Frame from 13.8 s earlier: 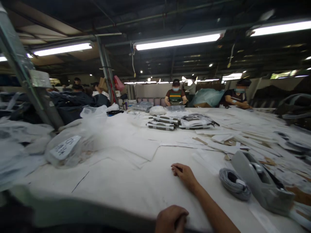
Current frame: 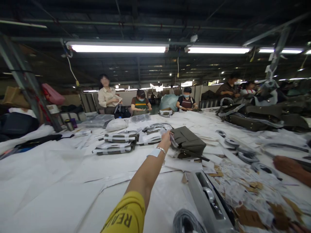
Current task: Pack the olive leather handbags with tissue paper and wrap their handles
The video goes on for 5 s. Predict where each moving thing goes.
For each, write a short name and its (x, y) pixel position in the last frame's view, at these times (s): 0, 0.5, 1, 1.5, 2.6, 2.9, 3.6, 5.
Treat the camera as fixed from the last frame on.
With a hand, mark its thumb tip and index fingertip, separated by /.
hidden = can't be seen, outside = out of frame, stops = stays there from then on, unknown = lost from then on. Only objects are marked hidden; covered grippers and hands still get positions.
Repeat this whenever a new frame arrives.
olive leather handbag with gold clasp: (188, 142) (160, 148) hidden hidden outside outside outside outside
left hand: (170, 126)/(170, 127) (163, 84)/(168, 80) (22, 232)/(48, 185) outside/(81, 222) outside outside outside unknown

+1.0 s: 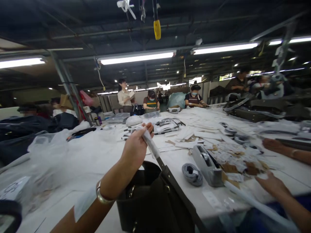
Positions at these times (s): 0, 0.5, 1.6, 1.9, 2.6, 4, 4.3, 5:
olive leather handbag with gold clasp: (153, 204) (153, 190) (160, 185) (155, 191) (150, 189) stops
white tissue paper sheet: hidden hidden hidden hidden hidden (105, 177) (107, 168) (142, 181)
left hand: (146, 129)/(146, 122) (151, 140)/(151, 138) (146, 203)/(131, 183) (130, 184)/(128, 175) (141, 206)/(151, 194) unknown
right hand: (256, 169)/(264, 170) (191, 188)/(191, 168) (174, 179)/(178, 165) (176, 190)/(176, 178) (167, 199)/(155, 189) (113, 172)/(114, 172) (119, 157)/(116, 158) (149, 182)/(152, 182)

